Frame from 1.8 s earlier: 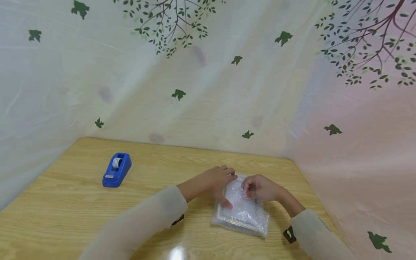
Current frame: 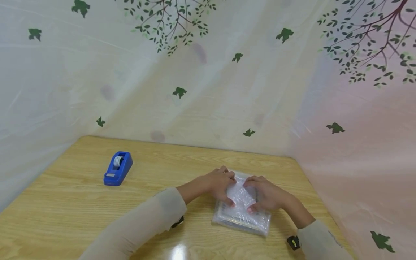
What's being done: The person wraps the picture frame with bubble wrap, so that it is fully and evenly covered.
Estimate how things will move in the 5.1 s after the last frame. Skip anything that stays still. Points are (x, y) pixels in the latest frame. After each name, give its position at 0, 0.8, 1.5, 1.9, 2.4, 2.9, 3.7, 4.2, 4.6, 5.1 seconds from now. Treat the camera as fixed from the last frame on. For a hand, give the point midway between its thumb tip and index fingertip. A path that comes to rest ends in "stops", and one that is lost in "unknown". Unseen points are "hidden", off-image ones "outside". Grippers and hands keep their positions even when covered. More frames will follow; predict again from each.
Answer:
left hand: (236, 194) (237, 199) (238, 197) (234, 186) (204, 166) (167, 159) (120, 161) (113, 164) stops

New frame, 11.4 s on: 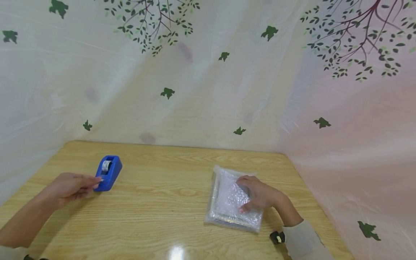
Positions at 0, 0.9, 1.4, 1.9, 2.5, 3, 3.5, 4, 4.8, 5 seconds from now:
strip of clear adhesive tape: (101, 179) (101, 182) (99, 186) (97, 189) (96, 189) (96, 189) (98, 188) (104, 188) (122, 190) (135, 186)
left hand: (103, 181) (99, 181) (99, 187) (99, 192) (98, 191) (98, 191) (101, 189) (106, 190) (132, 181) (140, 178)

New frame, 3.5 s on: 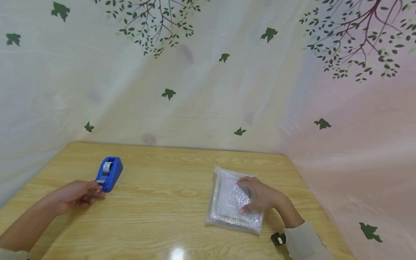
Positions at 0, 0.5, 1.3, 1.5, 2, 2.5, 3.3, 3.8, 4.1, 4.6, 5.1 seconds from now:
strip of clear adhesive tape: (99, 188) (105, 188) (123, 191) (136, 187) (159, 185) (198, 181) (231, 185) (234, 187) stops
left hand: (102, 189) (107, 191) (133, 182) (141, 179) (166, 171) (205, 175) (234, 184) (239, 188) (238, 190) (237, 188) (236, 185)

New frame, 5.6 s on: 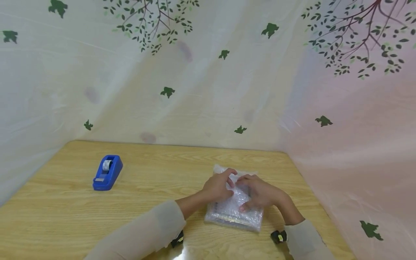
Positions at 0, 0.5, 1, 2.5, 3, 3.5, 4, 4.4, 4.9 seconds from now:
left hand: (235, 184) (235, 184) (234, 183) (234, 190) (234, 189) (234, 189) (232, 194) (230, 196) (229, 199)

